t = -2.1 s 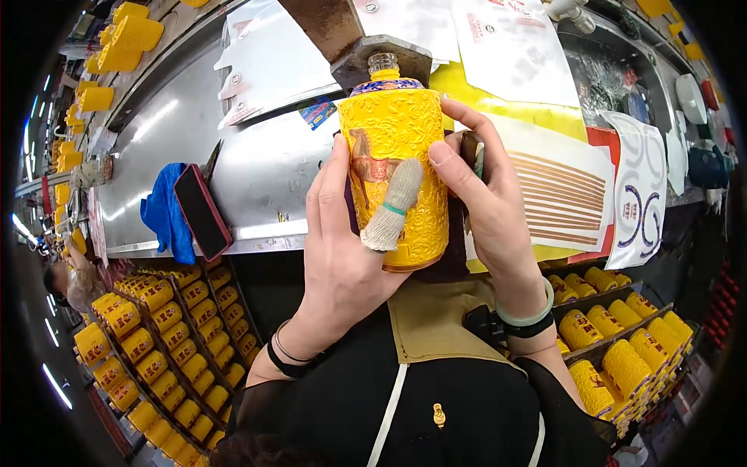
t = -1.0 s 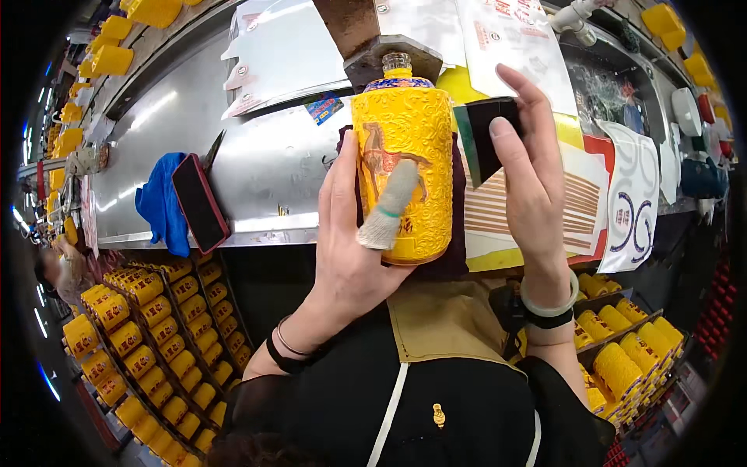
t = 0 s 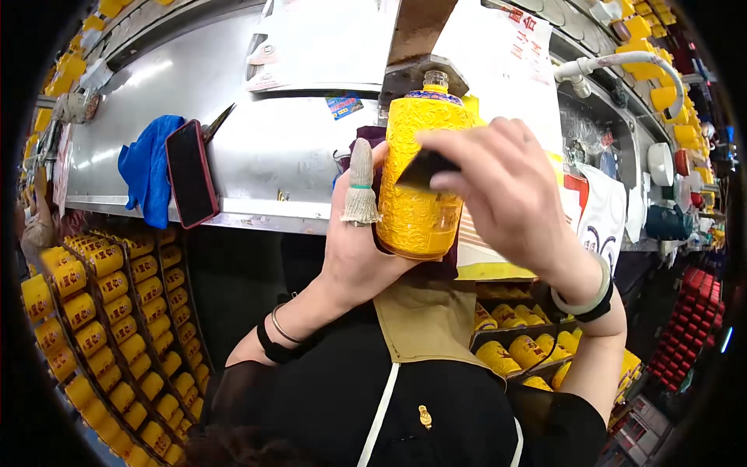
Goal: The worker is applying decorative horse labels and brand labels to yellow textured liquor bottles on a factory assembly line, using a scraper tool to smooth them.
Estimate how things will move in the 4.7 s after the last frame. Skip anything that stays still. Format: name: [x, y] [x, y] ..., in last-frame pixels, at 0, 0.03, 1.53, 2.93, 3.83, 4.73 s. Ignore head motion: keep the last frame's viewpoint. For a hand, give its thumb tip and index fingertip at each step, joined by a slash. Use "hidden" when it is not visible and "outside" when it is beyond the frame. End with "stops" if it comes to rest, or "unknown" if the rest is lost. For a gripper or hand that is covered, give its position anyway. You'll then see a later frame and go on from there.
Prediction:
black scraper with green edge: [425, 170] [438, 135] [412, 200] [446, 208] [495, 166] [456, 192]
left hand: [439, 246]/[378, 146] [437, 245]/[376, 145] [442, 227]/[409, 190] [425, 245]/[385, 158] [413, 244]/[373, 148] [411, 241]/[392, 161]
right hand: [449, 177]/[433, 145] [458, 155]/[445, 123] [439, 200]/[423, 189] [448, 208]/[446, 197] [493, 153]/[512, 129] [473, 175]/[482, 156]

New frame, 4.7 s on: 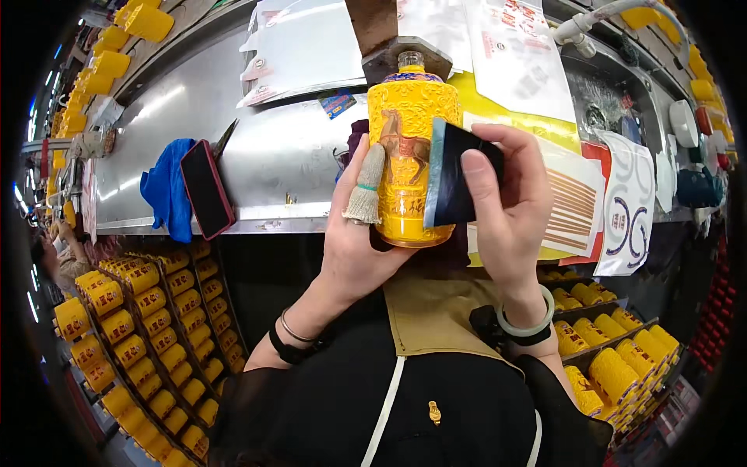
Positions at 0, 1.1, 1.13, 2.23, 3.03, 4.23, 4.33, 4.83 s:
black scraper with green edge: [460, 173] [470, 76] [464, 79] [425, 178] [496, 143] [410, 125] [446, 72] [478, 184]
left hand: [425, 230]/[390, 150] [420, 231]/[355, 166] [421, 230]/[357, 167] [407, 233]/[356, 158] [428, 240]/[421, 152] [431, 229]/[373, 151] [426, 228]/[369, 147] [420, 230]/[382, 161]
right hand: [475, 153]/[483, 132] [463, 122]/[454, 93] [470, 120]/[455, 93] [447, 191]/[432, 174] [517, 128]/[523, 98] [434, 100]/[421, 68] [454, 72]/[447, 38] [479, 171]/[487, 145]

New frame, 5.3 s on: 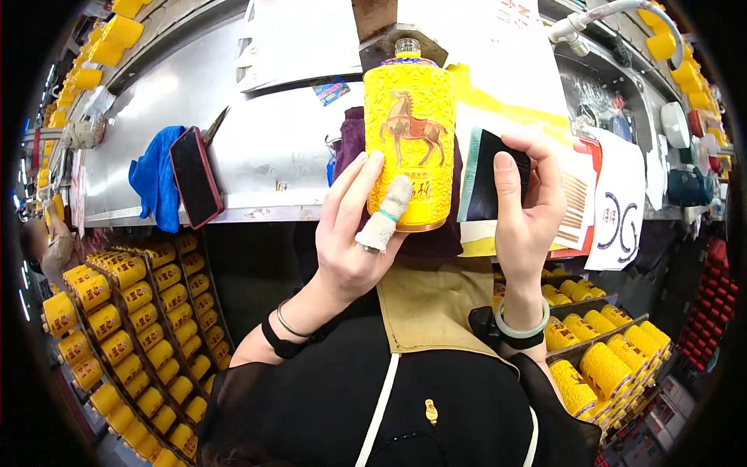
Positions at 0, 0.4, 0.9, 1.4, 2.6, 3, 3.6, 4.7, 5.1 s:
yellow bottle with horse and brand labels: [409, 142] [408, 143] [411, 141] [411, 136] [409, 142] [391, 168] [368, 227] [406, 311] [398, 319]
black scraper with green edge: [490, 177] [480, 175] [433, 117] [410, 161] [542, 145] [546, 162] [404, 303] hidden hidden
left hand: [399, 217]/[409, 181] [396, 215]/[412, 177] [401, 211]/[361, 153] [397, 214]/[358, 152] [402, 218]/[329, 125] [349, 150]/[382, 136] [295, 216]/[369, 180] [347, 311]/[396, 211] [337, 409]/[389, 324]
right hand: [500, 157]/[505, 141] [487, 157]/[496, 140] [467, 153]/[449, 126] [441, 190]/[418, 183] [551, 143]/[572, 121] [568, 159]/[576, 125] [424, 283]/[422, 253] [415, 196]/[407, 203] [396, 204]/[394, 217]

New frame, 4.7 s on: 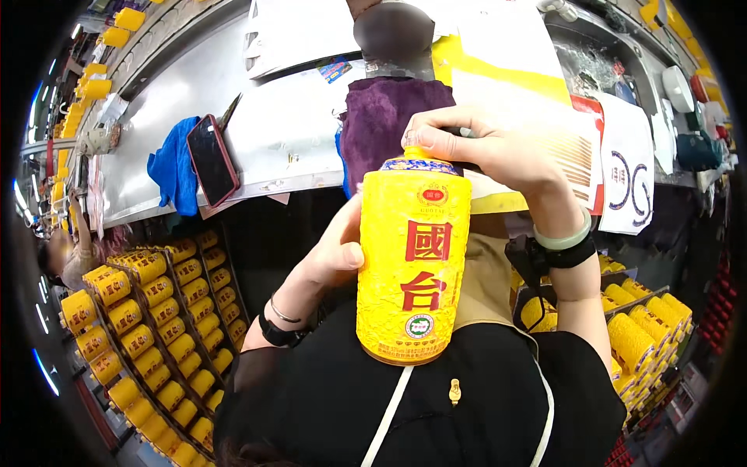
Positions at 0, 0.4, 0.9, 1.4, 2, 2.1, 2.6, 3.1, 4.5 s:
yellow bottle with horse and brand labels: [413, 259] [403, 262] [406, 263] [396, 269] [370, 274] [375, 263] outside outside hidden
black scraper with green edge: hidden hidden [450, 147] hidden hidden hidden hidden hidden [657, 305]
left hand: [350, 250]/[400, 170] [344, 363]/[393, 265] [359, 353]/[403, 245] [337, 379]/[405, 285] [285, 411]/[390, 332] [256, 401]/[345, 327] [126, 218]/[277, 98] [296, 294]/[578, 226] [156, 111]/[262, 45]
right hand: [412, 142]/[408, 155] [394, 151]/[397, 170] [393, 156]/[402, 172] [390, 157]/[395, 173] [368, 162]/[370, 174] [376, 142]/[370, 155] unknown

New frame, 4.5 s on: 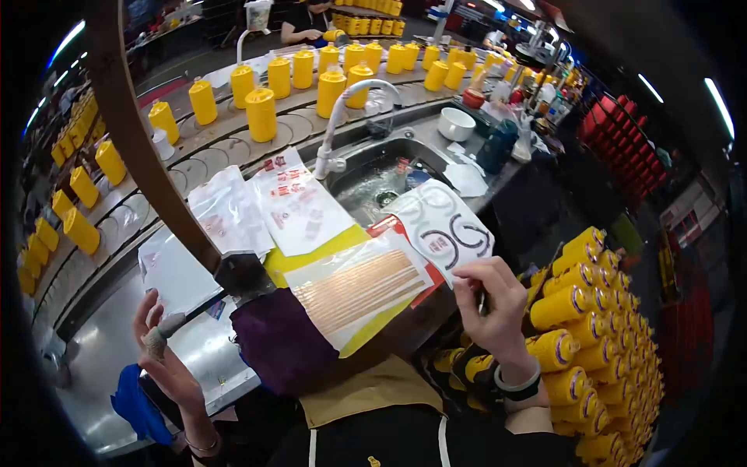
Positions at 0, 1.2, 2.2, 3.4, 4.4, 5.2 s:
black scraper with green edge: [482, 301] [350, 266] hidden [330, 237] [305, 249] hidden
plain yellow textured bottle: [81, 231] hidden [235, 339] [231, 303] [246, 292] [262, 302]
left hand: [135, 359]/[170, 314] [97, 216]/[83, 219] [256, 329]/[246, 319] [279, 322]/[246, 306] [274, 329]/[237, 308] [269, 330]/[236, 311]
right hand: [456, 282]/[458, 274] [330, 259]/[333, 256] [299, 381]/[277, 305] [320, 250]/[325, 243] [300, 256]/[295, 247] [489, 231]/[498, 233]

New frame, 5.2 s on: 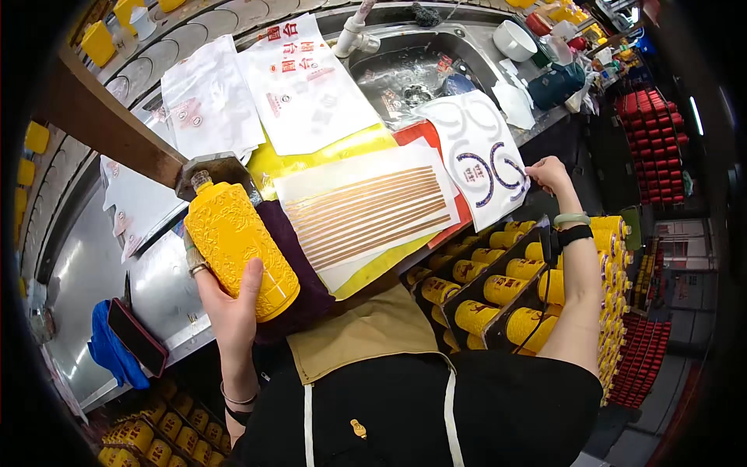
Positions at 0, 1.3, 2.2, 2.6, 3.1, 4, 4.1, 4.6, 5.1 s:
black scraper with green edge: hidden hidden hidden [335, 151] [300, 159] [261, 153] [251, 152] [266, 153] [275, 162]
curved blue patterned decal strip: [522, 184] hidden [326, 156] [303, 105] [274, 128] [232, 127] [224, 127] [238, 157] [240, 170]
left hand: [251, 261]/[210, 231] [237, 263]/[187, 232] [230, 254]/[201, 231] [248, 257]/[205, 219] [271, 252]/[208, 220] [264, 253]/[195, 222] [264, 254]/[197, 223] [270, 247]/[185, 206] [252, 245]/[199, 212]
right hand: [525, 170]/[533, 177] [374, 91]/[374, 85] [315, 122]/[308, 119] [291, 133]/[294, 86] [263, 146]/[259, 100] [226, 143]/[215, 105] [214, 147]/[205, 101] [230, 146]/[223, 120] [242, 158]/[234, 131]

